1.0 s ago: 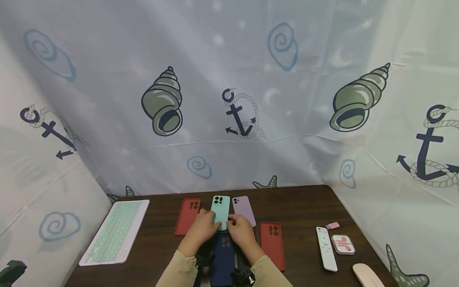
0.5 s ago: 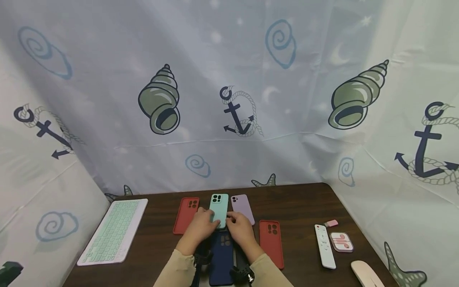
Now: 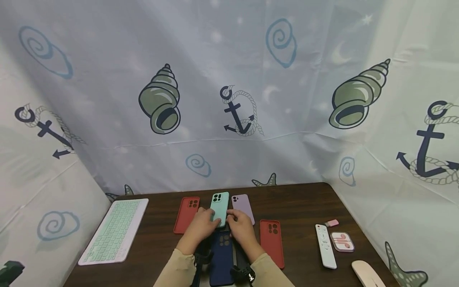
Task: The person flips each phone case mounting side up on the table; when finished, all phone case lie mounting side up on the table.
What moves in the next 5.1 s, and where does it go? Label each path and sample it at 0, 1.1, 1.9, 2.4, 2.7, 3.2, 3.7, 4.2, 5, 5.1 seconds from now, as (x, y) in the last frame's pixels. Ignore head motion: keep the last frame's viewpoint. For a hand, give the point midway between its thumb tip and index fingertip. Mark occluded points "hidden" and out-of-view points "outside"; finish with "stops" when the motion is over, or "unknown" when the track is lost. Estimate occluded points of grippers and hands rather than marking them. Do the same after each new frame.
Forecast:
left hand: (211, 216) (212, 211) (207, 207) (204, 213) (203, 219) (203, 221) (226, 210) (235, 214) (237, 219) (238, 219)
right hand: (222, 212) (217, 212) (217, 218) (216, 218) (217, 217) (216, 217) (232, 204) (246, 204) (244, 208) (244, 208)

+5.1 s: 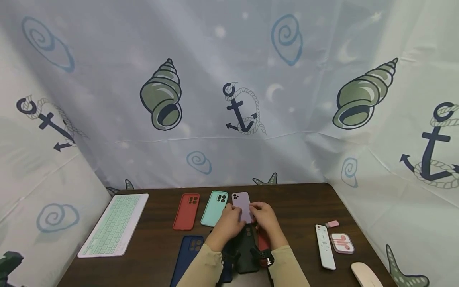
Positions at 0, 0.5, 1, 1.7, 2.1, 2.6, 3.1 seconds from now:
left hand: (237, 217) (238, 215) (241, 213) (236, 208) (230, 207) (227, 209) (229, 214)

